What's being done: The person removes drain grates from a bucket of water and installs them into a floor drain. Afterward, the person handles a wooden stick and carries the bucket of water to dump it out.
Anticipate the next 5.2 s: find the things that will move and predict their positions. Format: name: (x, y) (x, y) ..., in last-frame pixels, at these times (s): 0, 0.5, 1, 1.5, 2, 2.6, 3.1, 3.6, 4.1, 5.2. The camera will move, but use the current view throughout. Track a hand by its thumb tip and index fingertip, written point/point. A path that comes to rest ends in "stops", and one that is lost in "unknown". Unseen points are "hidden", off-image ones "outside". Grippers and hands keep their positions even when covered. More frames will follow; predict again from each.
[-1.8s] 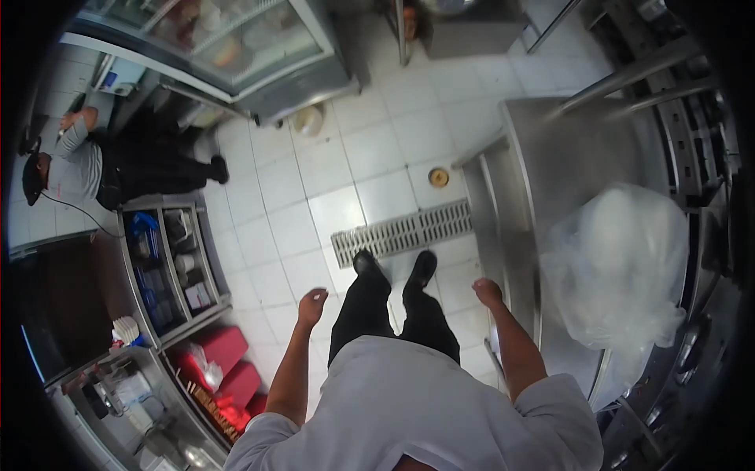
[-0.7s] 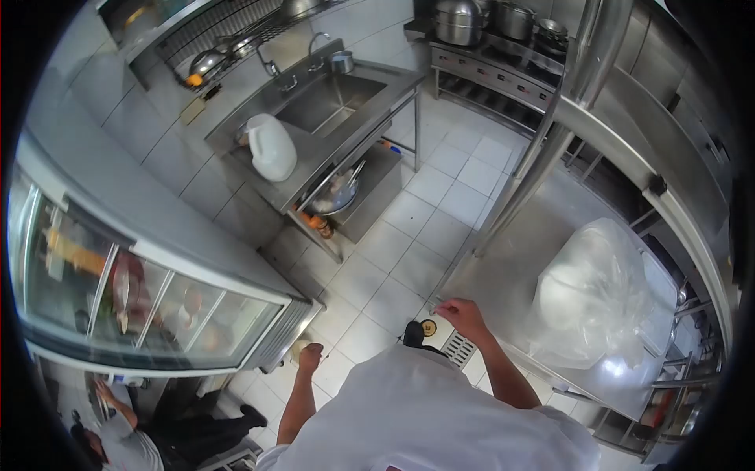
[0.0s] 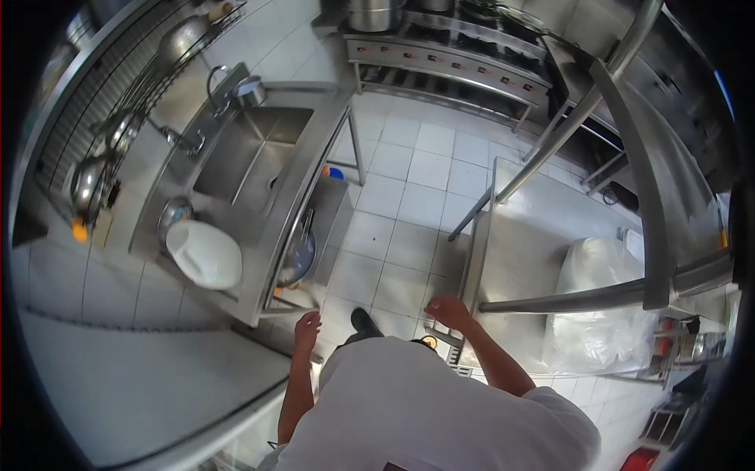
left hand: (316, 315)/(318, 313) (367, 182)/(371, 182) (371, 133)/(372, 137) (429, 76)/(428, 81) (503, 82)/(504, 84) (543, 88)/(542, 90) (609, 110)/(610, 112) (638, 135)/(638, 136) (653, 149)/(652, 151) (689, 192)/(688, 193)
right hand: (428, 309)/(431, 307) (454, 251)/(455, 253) (477, 127)/(477, 131) (504, 135)/(503, 140) (537, 138)/(534, 141) (579, 142)/(579, 146) (562, 187)/(559, 188) (607, 202)/(606, 207) (656, 183)/(654, 185) (687, 233)/(686, 234)

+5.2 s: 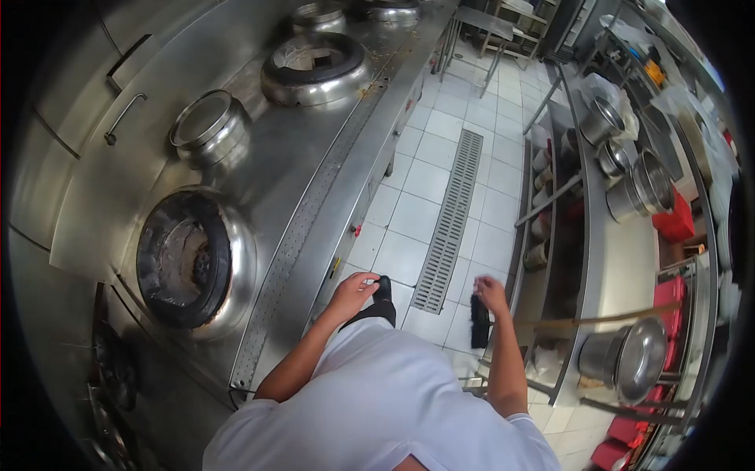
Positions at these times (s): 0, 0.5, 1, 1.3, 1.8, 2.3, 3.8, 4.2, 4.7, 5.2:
left hand: (376, 287)/(377, 280) (455, 165)/(454, 163) (484, 116)/(480, 115) (475, 91)/(471, 93) (497, 52)/(495, 53) (490, 43)/(487, 44) (493, 30)/(491, 32) (492, 24)/(492, 25) (532, 19)/(532, 20) (557, 34)/(557, 35)
right hand: (477, 282)/(475, 283) (502, 293)/(501, 295) (540, 193)/(539, 193) (539, 148)/(537, 149) (535, 126)/(534, 128) (533, 103)/(531, 105) (546, 42)/(546, 44) (540, 37)/(540, 39) (571, 66)/(571, 68) (566, 78)/(566, 81)

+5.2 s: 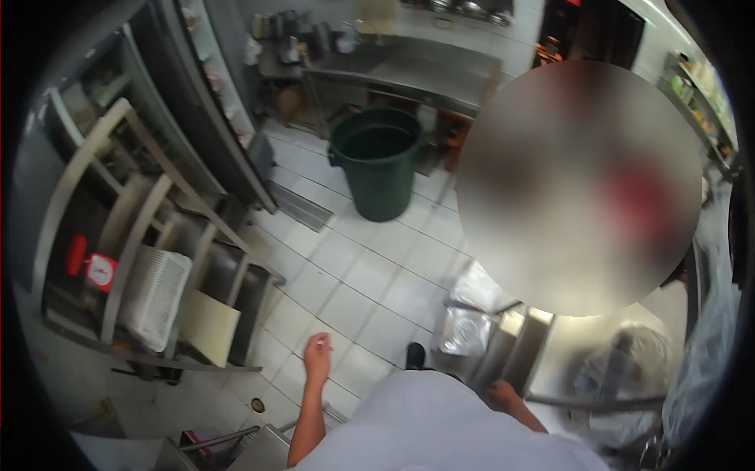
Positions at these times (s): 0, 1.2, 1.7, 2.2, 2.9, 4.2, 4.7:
long wooden stick: (468, 134) (468, 134) (468, 134) (468, 134) (468, 134) (468, 134) (493, 281)
left hand: (327, 341)/(327, 338) (384, 202)/(382, 203) (388, 226)/(387, 229) (361, 226)/(362, 227) (423, 170)/(422, 173) (524, 200)/(524, 195) (498, 247)/(499, 243)
right hand: (487, 393)/(490, 393) (420, 345)/(418, 348) outside (397, 360)/(394, 363) (513, 274)/(512, 277) (544, 231)/(543, 233) (518, 220)/(518, 222)

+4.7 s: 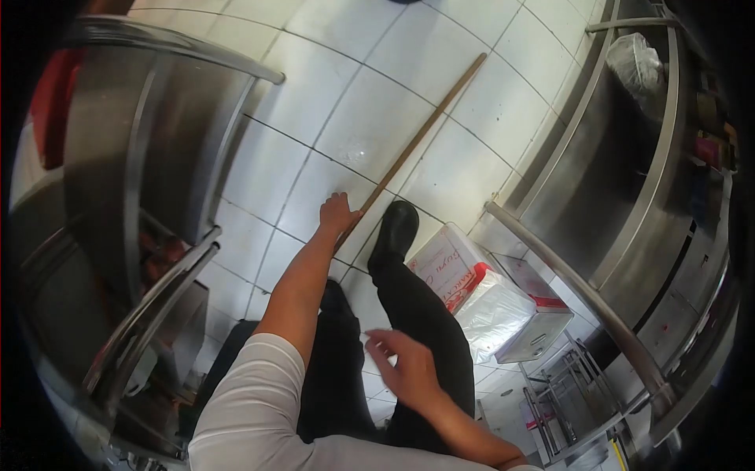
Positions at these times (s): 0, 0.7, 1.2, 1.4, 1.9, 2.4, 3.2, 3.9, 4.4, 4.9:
long wooden stick: (398, 164) (449, 102) hidden outside outside outside outside outside outside hidden
left hand: (361, 215)/(344, 200) (296, 369)/(283, 367) outside outside outside outside (570, 458)/(578, 454) (581, 452)/(584, 449) (573, 452)/(577, 448) (549, 462)/(546, 460)
right hand: (369, 349)/(371, 336) outside unknown

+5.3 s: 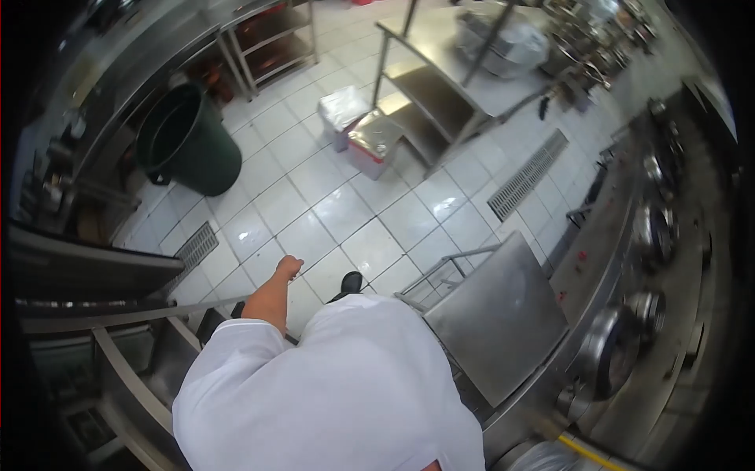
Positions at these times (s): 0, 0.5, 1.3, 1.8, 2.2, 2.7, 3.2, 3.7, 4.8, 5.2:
large green plastic bucket: (189, 141) (189, 141) (189, 141) (189, 141) (189, 141) (182, 150) (187, 149) (209, 129) (286, 76) (301, 65)
left hand: (302, 261)/(298, 270) (268, 251)/(267, 257) (246, 203)/(247, 209) (222, 94)/(221, 99) (209, 66)/(204, 73) (195, 85)/(195, 93) (211, 85)/(210, 93) (248, 69)/(244, 76) (326, 27)/(326, 32) (339, 21)/(336, 22)
right hand: (441, 391)/(437, 392) (409, 267)/(414, 278) (331, 83)/(331, 83) (329, 61)/(331, 64) (252, 2)/(251, 0) (236, 16)/(224, 14) (238, 16)/(226, 13) (258, 4)/(248, 2) outside outside

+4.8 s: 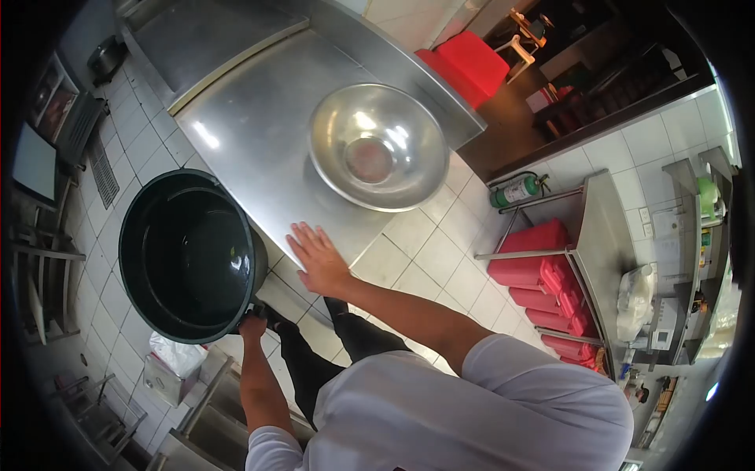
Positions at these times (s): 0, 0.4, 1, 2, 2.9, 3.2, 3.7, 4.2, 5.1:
large green plastic bucket: (191, 257) (211, 277) (254, 309) (344, 335) (417, 283) (439, 254) (443, 237) (474, 207) (498, 148)
left hand: (264, 312)/(253, 313) (295, 329)/(287, 326) (346, 344)/(340, 343) (428, 289)/(414, 294) (459, 230)/(453, 242) (465, 206)/(459, 220) (473, 191)/(471, 203) (492, 158)/(489, 167) (513, 127)/(509, 134)
right hand: (302, 272)/(292, 236) (313, 279)/(305, 248) (311, 282)/(303, 255) (488, 140)/(488, 134) (487, 116)/(481, 104) (458, 95)/(452, 85) (459, 93)/(455, 83) (462, 93)/(456, 84) (497, 79)/(488, 67)

